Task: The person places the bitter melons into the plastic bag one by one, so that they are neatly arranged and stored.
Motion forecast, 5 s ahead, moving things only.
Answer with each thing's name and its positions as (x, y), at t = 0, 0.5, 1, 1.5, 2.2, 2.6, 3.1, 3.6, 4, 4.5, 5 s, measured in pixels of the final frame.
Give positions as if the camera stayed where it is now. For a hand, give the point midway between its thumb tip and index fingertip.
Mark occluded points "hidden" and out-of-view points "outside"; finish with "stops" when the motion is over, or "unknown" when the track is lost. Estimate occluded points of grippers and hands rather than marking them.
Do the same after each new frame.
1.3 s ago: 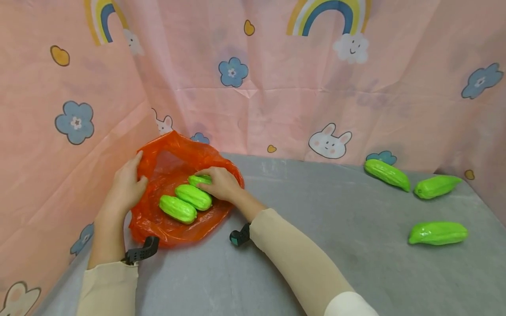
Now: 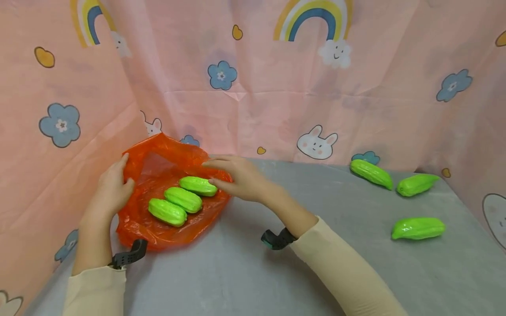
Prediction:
green bitter melon: (419, 228) (419, 228) (419, 228) (419, 228) (419, 228) (419, 228) (419, 228) (415, 225) (408, 219) stops
right hand: (214, 174) (265, 180) (319, 192) (381, 198) (415, 199) (419, 204) (414, 214) (411, 215) (409, 210) stops

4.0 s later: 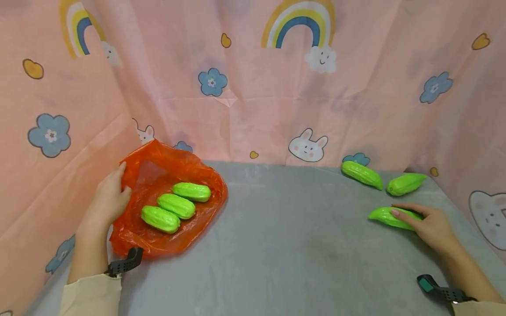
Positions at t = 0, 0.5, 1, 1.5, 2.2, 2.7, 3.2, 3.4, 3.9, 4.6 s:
green bitter melon: (397, 218) (398, 221) (400, 220) (398, 222) (396, 230) (395, 234) (394, 228) (394, 223) (375, 211) (323, 195)
right hand: (399, 209) (397, 210) (399, 209) (397, 210) (395, 218) (391, 222) (392, 215) (392, 211) (373, 200) (323, 184)

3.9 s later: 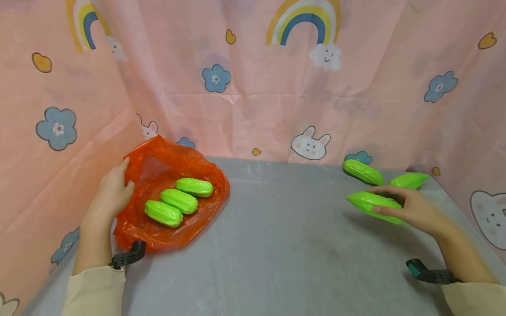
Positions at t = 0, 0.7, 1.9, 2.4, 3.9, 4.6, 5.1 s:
green bitter melon: (378, 207) (327, 189) (256, 174) (219, 173) (172, 190) (171, 195) (171, 195)
right hand: (375, 198) (325, 182) (255, 171) (219, 171) (169, 189) (166, 195) (169, 195)

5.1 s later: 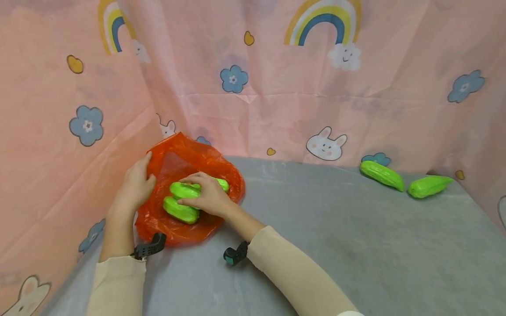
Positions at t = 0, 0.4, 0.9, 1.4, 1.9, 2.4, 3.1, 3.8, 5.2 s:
green bitter melon: (382, 175) (382, 175) (382, 175) (382, 175) (382, 175) (382, 175) (382, 175) (382, 173) (360, 178)
right hand: (187, 192) (205, 182) (240, 168) (273, 161) (314, 149) (331, 155) (361, 159) (380, 165) (362, 169)

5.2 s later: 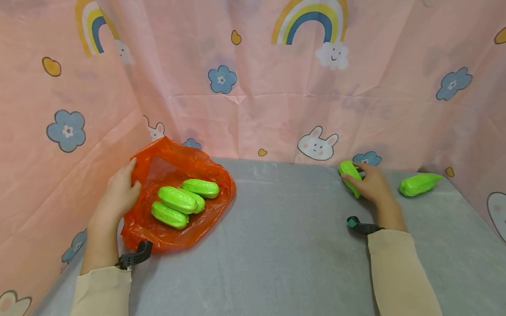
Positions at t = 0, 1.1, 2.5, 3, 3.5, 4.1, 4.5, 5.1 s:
green bitter melon: (351, 178) (309, 182) (297, 187) (291, 186) (287, 189) (271, 187) (258, 182) (220, 175)
right hand: (353, 169) (313, 171) (305, 181) (295, 183) (287, 187) (271, 187) (260, 181) (222, 174)

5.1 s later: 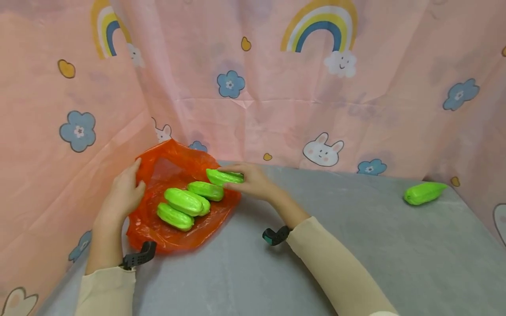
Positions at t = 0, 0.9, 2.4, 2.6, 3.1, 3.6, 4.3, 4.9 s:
green bitter melon: (226, 178) (194, 183) (199, 187) stops
right hand: (228, 178) (194, 180) (259, 173) (283, 176) (338, 170) (375, 171) (399, 166) (413, 173)

